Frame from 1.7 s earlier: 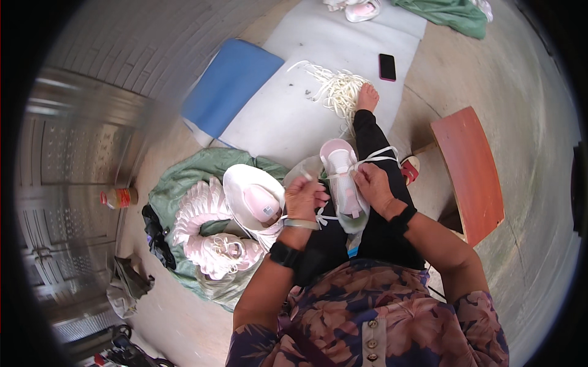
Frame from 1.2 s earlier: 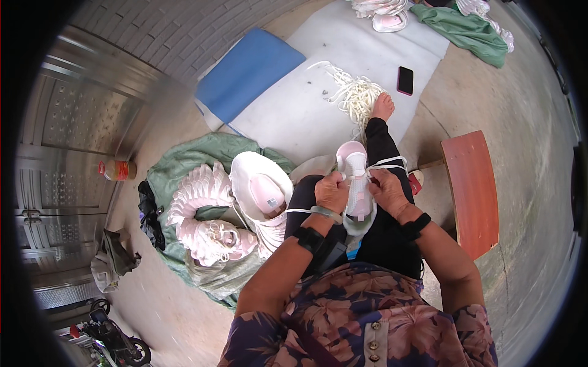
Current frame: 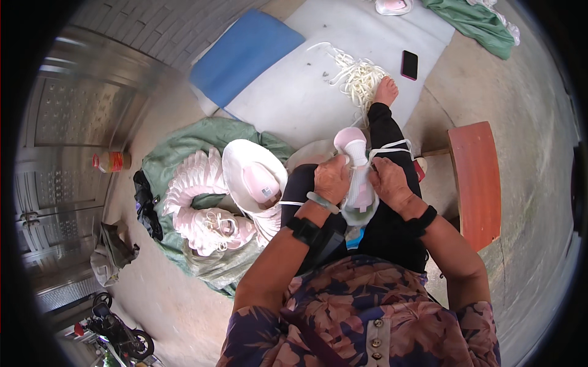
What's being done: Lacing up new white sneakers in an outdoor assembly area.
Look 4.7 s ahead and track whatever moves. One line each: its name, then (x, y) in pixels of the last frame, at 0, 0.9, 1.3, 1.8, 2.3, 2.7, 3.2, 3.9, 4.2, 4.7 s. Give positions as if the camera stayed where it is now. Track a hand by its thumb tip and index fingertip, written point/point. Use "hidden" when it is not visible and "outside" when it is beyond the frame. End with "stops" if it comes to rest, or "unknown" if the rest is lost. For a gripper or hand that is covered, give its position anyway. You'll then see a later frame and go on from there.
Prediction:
white shoelace: (375, 153) (374, 152) (374, 151) (393, 132) (388, 133) (390, 133) stops
left hand: (345, 165)/(342, 164) (348, 153)/(345, 153) (352, 153)/(347, 154) (360, 173)/(347, 149) (353, 170)/(347, 148) (353, 173)/(348, 148) (350, 175)/(345, 150) (348, 179)/(347, 155) (351, 178)/(348, 151) (351, 170)/(350, 152)
right hand: (371, 171)/(375, 167) (375, 168)/(380, 165) (380, 152)/(377, 149) (355, 153)/(357, 151) (362, 149)/(362, 144) (353, 154)/(350, 148) (354, 152)/(356, 150) (360, 155)/(359, 146) (359, 155)/(354, 148) (361, 160)/(359, 155)

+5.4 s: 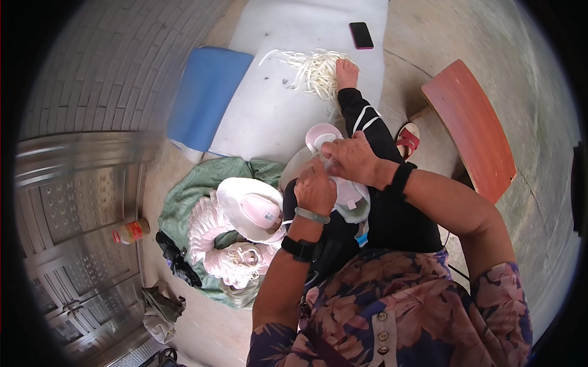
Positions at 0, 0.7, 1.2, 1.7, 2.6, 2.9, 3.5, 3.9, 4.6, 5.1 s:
white shoelace: (362, 118) (359, 123) (355, 127) (363, 163) (348, 148) (344, 151) (339, 157) (336, 159) (339, 166) (345, 177)
left hand: (326, 178)/(318, 159) (315, 178)/(319, 165) (321, 169)/(317, 166) (324, 173)/(316, 153) (326, 162)/(323, 153) (318, 157)/(319, 142) (326, 167)/(325, 152) (314, 157)/(314, 153) (314, 158)/(316, 156) (329, 172)/(323, 158)
right hand: (333, 171)/(329, 157) (329, 164)/(319, 154) (328, 167)/(330, 166) (462, 204)/(468, 208) (356, 175)/(357, 168) (356, 191)/(356, 185) (400, 217)/(398, 212) (385, 224)/(384, 219) (404, 228)/(408, 228) (437, 250)/(432, 243)

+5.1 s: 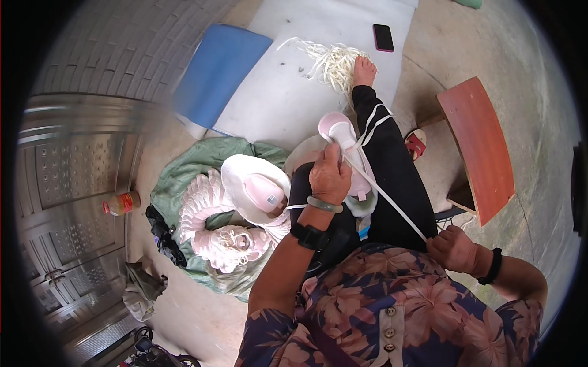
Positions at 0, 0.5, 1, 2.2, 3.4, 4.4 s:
white shoelace: (357, 169) (364, 201) (358, 143) (358, 145) (336, 167) (342, 167)
left hand: (340, 162)/(336, 147) (329, 166)/(325, 156) (349, 158)/(340, 144) (349, 158)/(345, 157) (232, 286)/(233, 290) (163, 310)/(161, 300)
right hand: (437, 253)/(433, 245) (351, 161)/(361, 149) (359, 161)/(363, 154) (367, 159)/(364, 152) (366, 147)/(365, 142) (363, 123)/(361, 119)

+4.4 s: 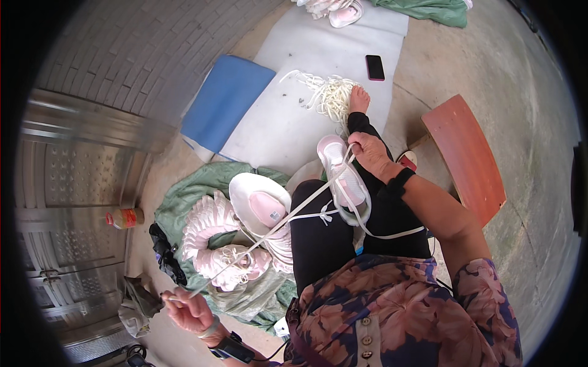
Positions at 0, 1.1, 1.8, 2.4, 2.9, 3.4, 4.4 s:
white shoelace: (334, 178) (333, 195) (379, 185) (345, 175) (343, 177) (352, 187) (348, 200)
left hand: (165, 303)/(164, 293) (211, 256)/(206, 247) (225, 197)/(217, 178) (341, 183)/(332, 164) (339, 183)/(331, 166) (361, 212)/(364, 174) (395, 252)/(381, 250)
right hand: (354, 145)/(352, 142) (369, 247)/(367, 236) unknown

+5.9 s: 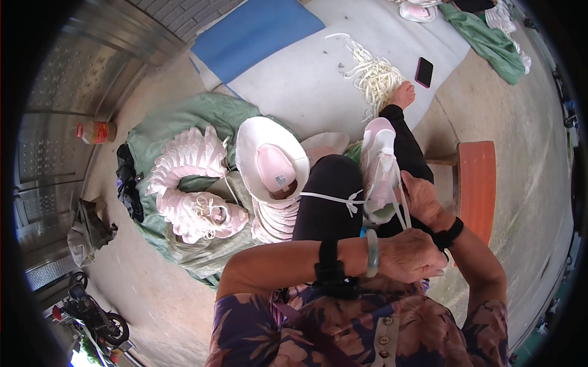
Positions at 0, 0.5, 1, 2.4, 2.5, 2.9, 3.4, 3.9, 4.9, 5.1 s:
white shoelace: (399, 197) (404, 200) (408, 199) (420, 224) (424, 228) (394, 175) (398, 176) (407, 167) (392, 168) (395, 167)
left hand: (435, 271)/(424, 266) (448, 268)/(436, 262) (450, 274)/(439, 268) (415, 292)/(419, 285) (378, 291)/(389, 281) (236, 178)/(242, 180) (358, 172)/(359, 162) (290, 191)/(290, 195) (324, 194)/(323, 198) (375, 196)/(376, 189)
right hand: (401, 191)/(404, 175) (402, 183)/(401, 168) (409, 183)/(407, 178) (414, 220)/(415, 213) (429, 235)/(434, 228) (438, 210)/(441, 205) (415, 184)/(417, 183) (490, 187)/(490, 182) (413, 189)/(407, 188) (391, 174)/(389, 177)

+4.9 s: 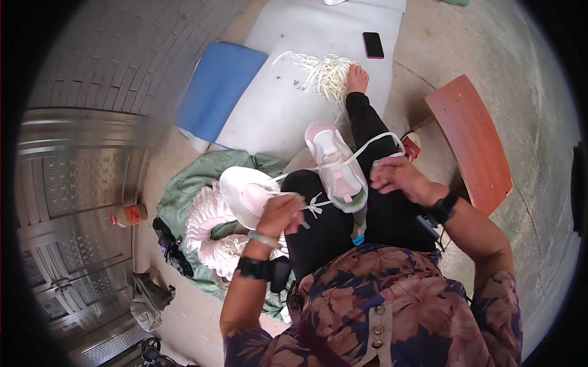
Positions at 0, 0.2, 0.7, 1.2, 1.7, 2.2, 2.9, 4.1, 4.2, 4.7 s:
white shoelace: (349, 161) (355, 157) (350, 145) (351, 143) (362, 140) (365, 141) (351, 149) stops
left hand: (295, 207)/(297, 211) (342, 192)/(344, 185) (345, 176)/(341, 154) (344, 177)/(340, 156) (316, 182)/(319, 179) (303, 173)/(304, 172) (317, 164)/(317, 165) (316, 160)/(316, 157) (316, 158)/(316, 155) (322, 162)/(307, 153)
right hand: (381, 169)/(377, 170) (357, 164)/(356, 167) (354, 154)/(352, 154) (350, 155)/(350, 158) (337, 157)/(341, 156) (340, 160)/(342, 153) (352, 161)/(357, 156) stops

